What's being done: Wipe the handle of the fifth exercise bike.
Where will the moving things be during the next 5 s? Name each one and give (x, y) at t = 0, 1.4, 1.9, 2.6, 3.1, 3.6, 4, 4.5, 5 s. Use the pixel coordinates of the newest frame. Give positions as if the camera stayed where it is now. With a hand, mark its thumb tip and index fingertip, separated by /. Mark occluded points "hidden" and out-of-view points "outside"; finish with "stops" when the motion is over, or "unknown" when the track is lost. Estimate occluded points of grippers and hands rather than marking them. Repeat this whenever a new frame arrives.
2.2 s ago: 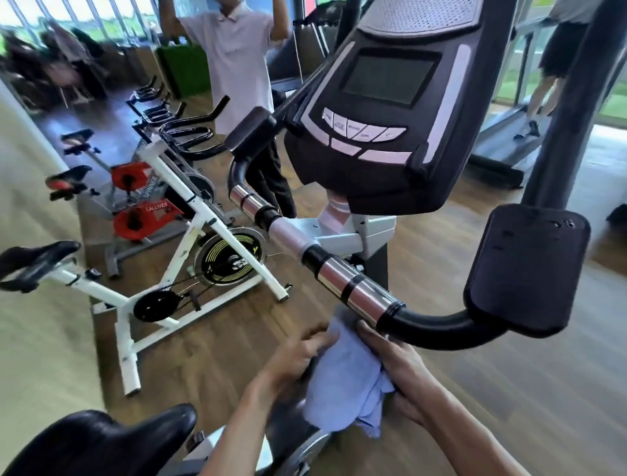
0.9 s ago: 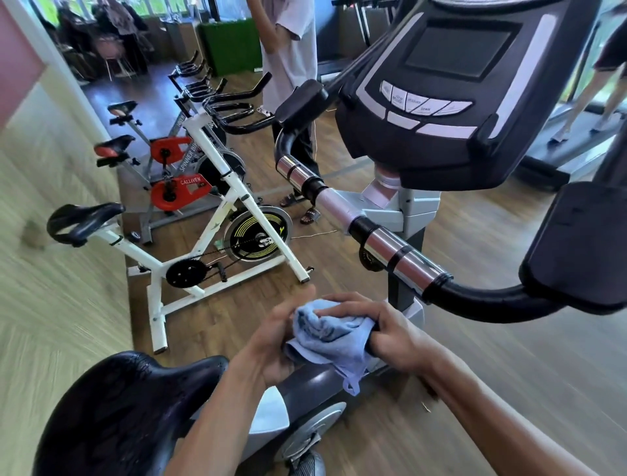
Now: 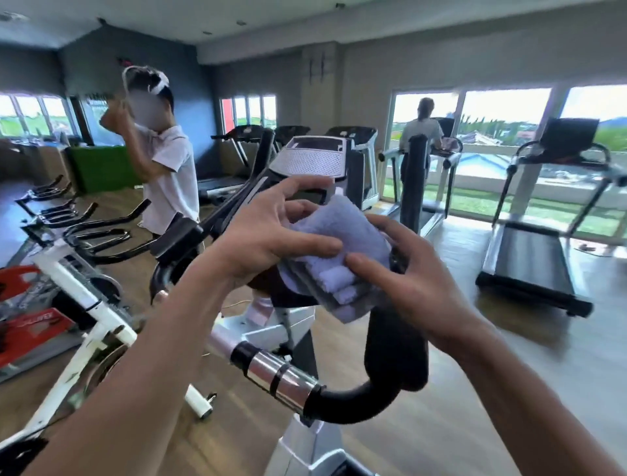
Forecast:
light blue cleaning cloth: (338, 255) (428, 207) (427, 191) (422, 198) (421, 228) (421, 234) (421, 260) (420, 246) (416, 239)
left hand: (339, 251)/(333, 186) (445, 196)/(396, 160) (442, 174)/(390, 149) (437, 165)/(393, 133) (436, 196)/(392, 167) (426, 214)/(397, 189) (434, 227)/(393, 192) (433, 214)/(396, 182) (431, 210)/(393, 179)
right hand: (344, 257)/(346, 224) (435, 120)/(412, 145) (438, 119)/(413, 129) (443, 116)/(413, 127) (439, 133)/(426, 127) (430, 169)/(409, 164) (442, 162)/(419, 160) (449, 160)/(422, 161) (457, 143)/(419, 150)

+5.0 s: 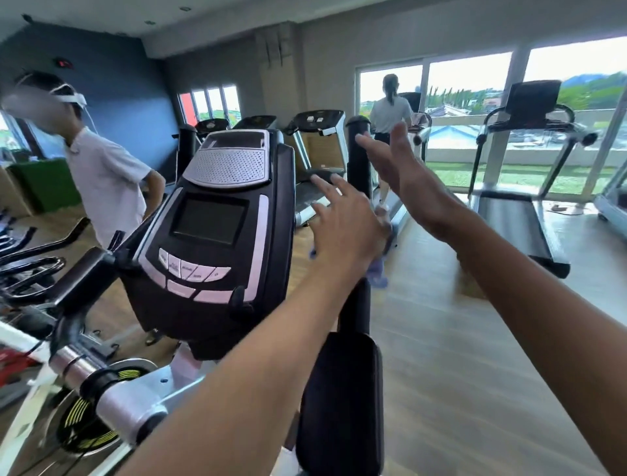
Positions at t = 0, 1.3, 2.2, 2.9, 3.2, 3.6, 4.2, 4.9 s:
light blue cleaning cloth: (366, 250) (329, 414) (341, 381) (345, 369) (347, 380) (353, 395) (339, 381) (297, 405)
left hand: (380, 213)/(331, 178) (360, 395)/(319, 345) (375, 374)/(332, 309) (426, 473)/(390, 445) outside/(400, 465) (408, 371)/(386, 318) (377, 327)/(328, 276) (268, 325)/(276, 358)
right hand: (394, 127)/(356, 139) (393, 240)/(350, 239) (393, 246)/(344, 248) (423, 228)/(353, 246) (422, 226)/(351, 246) (409, 233)/(340, 255) (395, 244)/(330, 266) (369, 293)/(343, 304)

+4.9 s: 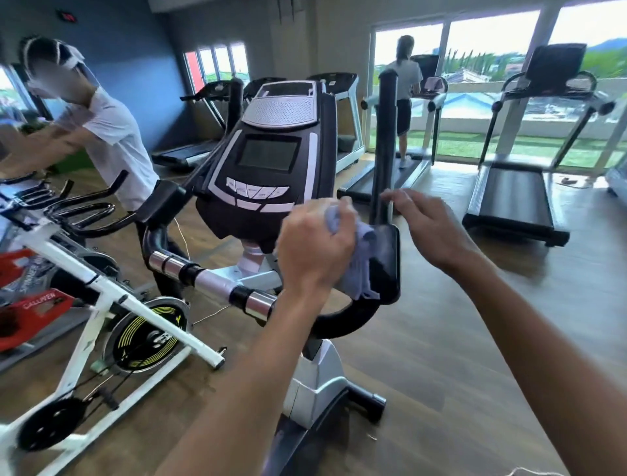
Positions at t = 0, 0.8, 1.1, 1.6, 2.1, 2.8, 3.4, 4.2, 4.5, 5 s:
light blue cleaning cloth: (351, 250) (352, 314) (250, 267) (262, 293) (292, 316) (291, 317) (243, 288) (211, 272) (213, 270) (230, 282)
left hand: (336, 199)/(336, 226) (370, 320)/(334, 281) (283, 269)/(244, 237) (291, 284)/(294, 276) (329, 307)/(334, 300) (330, 316)/(334, 301) (246, 270)/(242, 262) (250, 271)/(234, 267) (245, 269)/(233, 266) (243, 289)/(236, 271)
right hand: (397, 188)/(377, 201) (336, 229)/(355, 208) (334, 231)/(356, 213) (330, 234)/(359, 217) (331, 237)/(358, 203) (329, 255)/(356, 212) (335, 266)/(353, 225) (246, 299)/(268, 300) (246, 299)/(273, 308) (245, 296)/(276, 310)

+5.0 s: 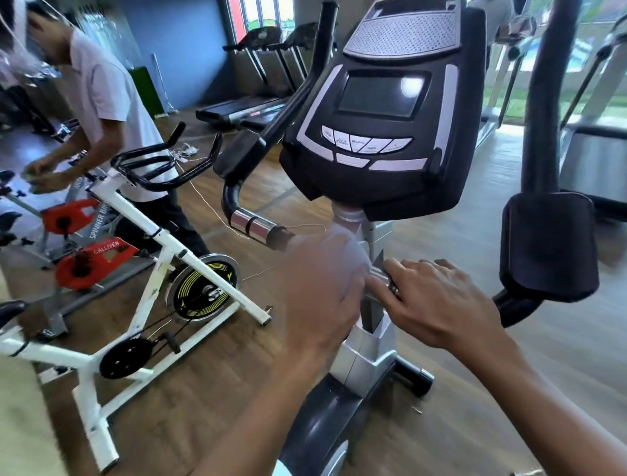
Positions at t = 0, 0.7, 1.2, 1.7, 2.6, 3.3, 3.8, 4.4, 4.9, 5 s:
light blue cleaning cloth: (338, 253) (336, 263) (316, 256) (339, 265) (381, 301) (442, 305) (449, 317) (452, 307) (479, 317) (458, 298)
left hand: (357, 264)/(343, 241) (350, 256)/(345, 235) (311, 226)/(310, 231) (356, 260)/(353, 259) (436, 276)/(419, 256) (478, 277)/(461, 282) (495, 298)/(481, 288) (479, 277)/(467, 282) (478, 293)/(464, 280) (450, 258)/(437, 267)
right hand: (366, 274)/(392, 291) (372, 275)/(391, 289) (374, 276)/(391, 288) (376, 273)/(391, 291) (496, 210)/(530, 175) (506, 211)/(524, 177) (519, 214)/(526, 178) stops

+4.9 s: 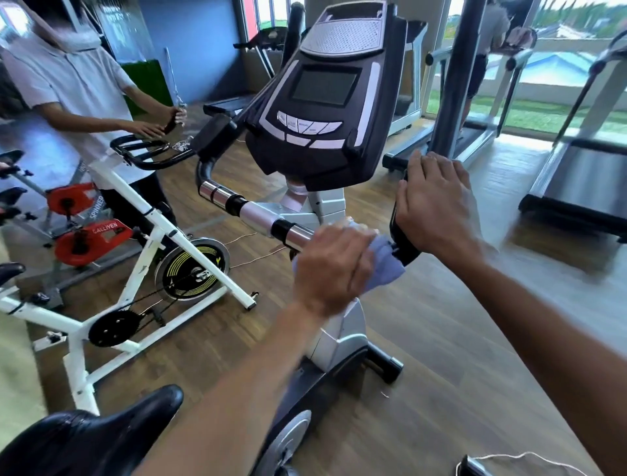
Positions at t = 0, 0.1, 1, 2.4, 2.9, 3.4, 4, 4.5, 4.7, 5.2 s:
light blue cleaning cloth: (370, 260) (361, 247) (310, 229) (269, 191) (258, 207) (279, 209) (325, 237) (320, 252) (328, 243) (329, 247)
left hand: (366, 238)/(367, 234) (351, 212)/(350, 225) (295, 210)/(298, 216) (238, 173)/(256, 183) (288, 201)/(283, 204) (286, 193)/(284, 206) (340, 214)/(339, 226) (367, 244)/(366, 251) (363, 226)/(358, 240) (363, 227)/(361, 241)
right hand: (405, 181)/(424, 156) (404, 181)/(422, 154) (406, 181)/(422, 156) (356, 225)/(361, 188) (302, 235)/(316, 242) (301, 234)/(317, 240) (400, 186)/(425, 159) stops

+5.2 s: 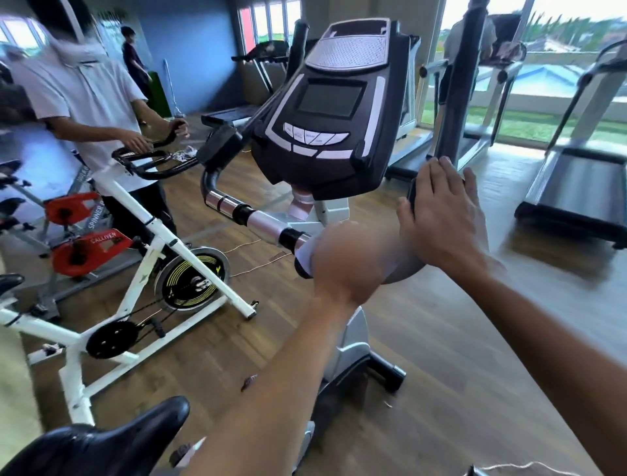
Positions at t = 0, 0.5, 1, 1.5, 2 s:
light blue cleaning cloth: (338, 255) (337, 265) (325, 262) (346, 269) (328, 244)
left hand: (372, 235)/(370, 249) (373, 246)/(374, 254) (374, 247)/(375, 259) (362, 244)/(370, 241) (312, 215)/(323, 230)

